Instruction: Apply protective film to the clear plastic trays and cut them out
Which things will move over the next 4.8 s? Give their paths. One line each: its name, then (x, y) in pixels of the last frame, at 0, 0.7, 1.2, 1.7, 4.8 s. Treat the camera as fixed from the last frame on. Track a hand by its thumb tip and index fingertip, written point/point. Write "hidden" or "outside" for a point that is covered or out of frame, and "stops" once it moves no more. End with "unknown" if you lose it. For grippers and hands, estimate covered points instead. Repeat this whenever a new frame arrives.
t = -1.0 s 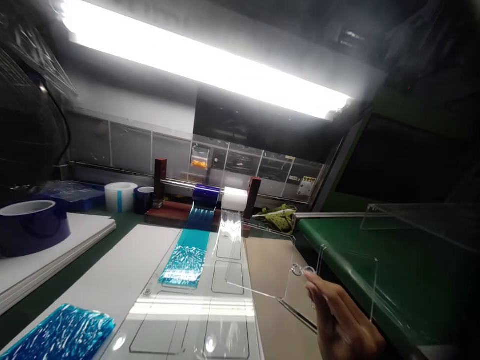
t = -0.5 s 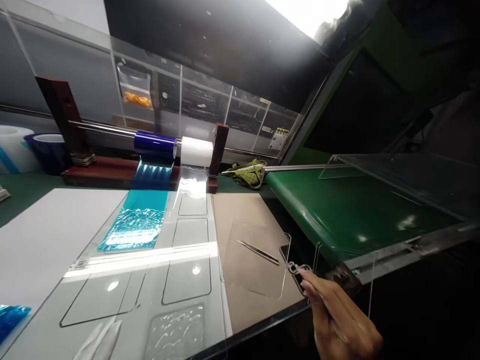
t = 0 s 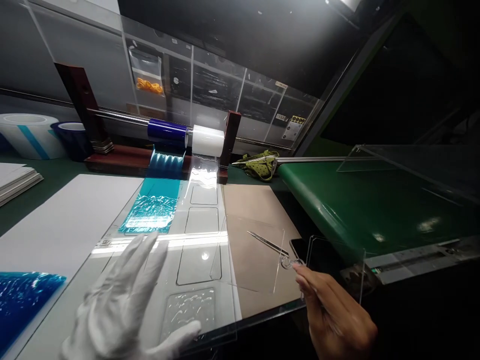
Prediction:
clear plastic tray: (255, 260) (194, 253) (137, 302) (138, 310) (172, 315)
clear plastic tray: (335, 270) (269, 260) (227, 283) (219, 290) hidden
slim utility knife: (268, 243) (268, 243) hidden hidden (238, 259)
left hand: (183, 305)/(164, 246) (196, 292)/(194, 219) (126, 342)/(121, 242) outside/(149, 252) (174, 328)/(176, 284)
right hand: (300, 277)/(293, 271) (241, 295)/(241, 263) (242, 319)/(231, 238) (228, 326)/(226, 237) (242, 263)/(235, 269)

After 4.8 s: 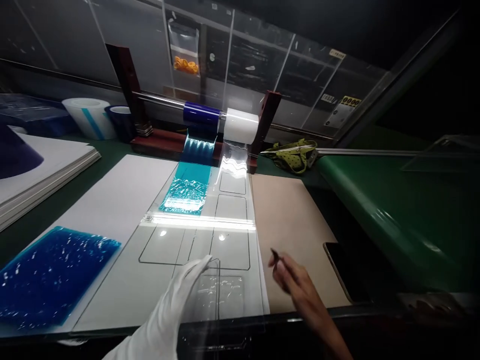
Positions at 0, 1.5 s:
clear plastic tray: (210, 300) (228, 306)
left hand: (212, 313)/(212, 271) (218, 334)/(227, 253)
right hand: (278, 262)/(268, 265) (273, 347)/(286, 323)

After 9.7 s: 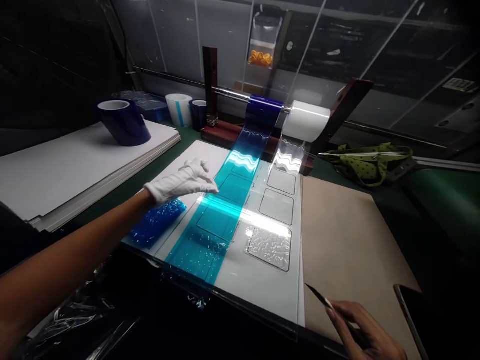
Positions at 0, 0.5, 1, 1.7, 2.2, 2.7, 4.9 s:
clear plastic tray: (199, 257) (199, 257) (199, 257) (199, 257) (197, 257) (182, 270) (118, 228)
slim utility knife: hidden hidden (247, 256) (245, 241) (285, 276) hidden (339, 336)
left hand: (215, 181)/(215, 191) (220, 192)/(216, 186) unknown

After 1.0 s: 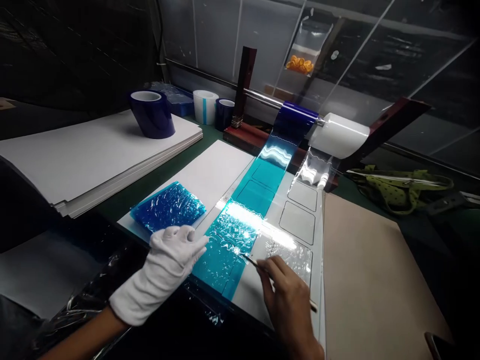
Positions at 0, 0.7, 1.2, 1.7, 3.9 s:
clear plastic tray: (217, 268) (217, 268) (215, 266) (205, 283) (152, 233)
slim utility knife: (274, 278) (269, 258) (310, 305) hidden outside
right hand: (263, 267)/(257, 269) (246, 247)/(243, 256) (292, 292)/(290, 294) unknown

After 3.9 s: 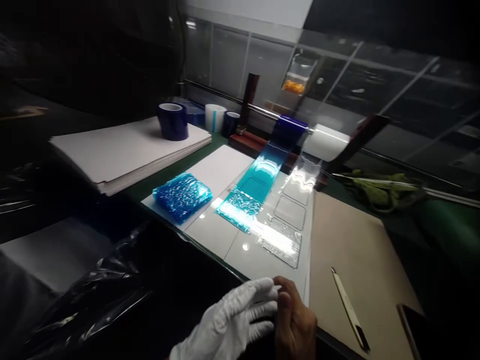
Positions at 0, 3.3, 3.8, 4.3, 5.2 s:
slim utility knife: (349, 308) (349, 308) (349, 308) (349, 308) (383, 247)
white label sheet with QR codes: hidden outside (471, 151) (356, 226) (355, 230)
right hand: (282, 291)/(269, 285) outside outside (380, 262)/(380, 258) (393, 264)/(382, 247)

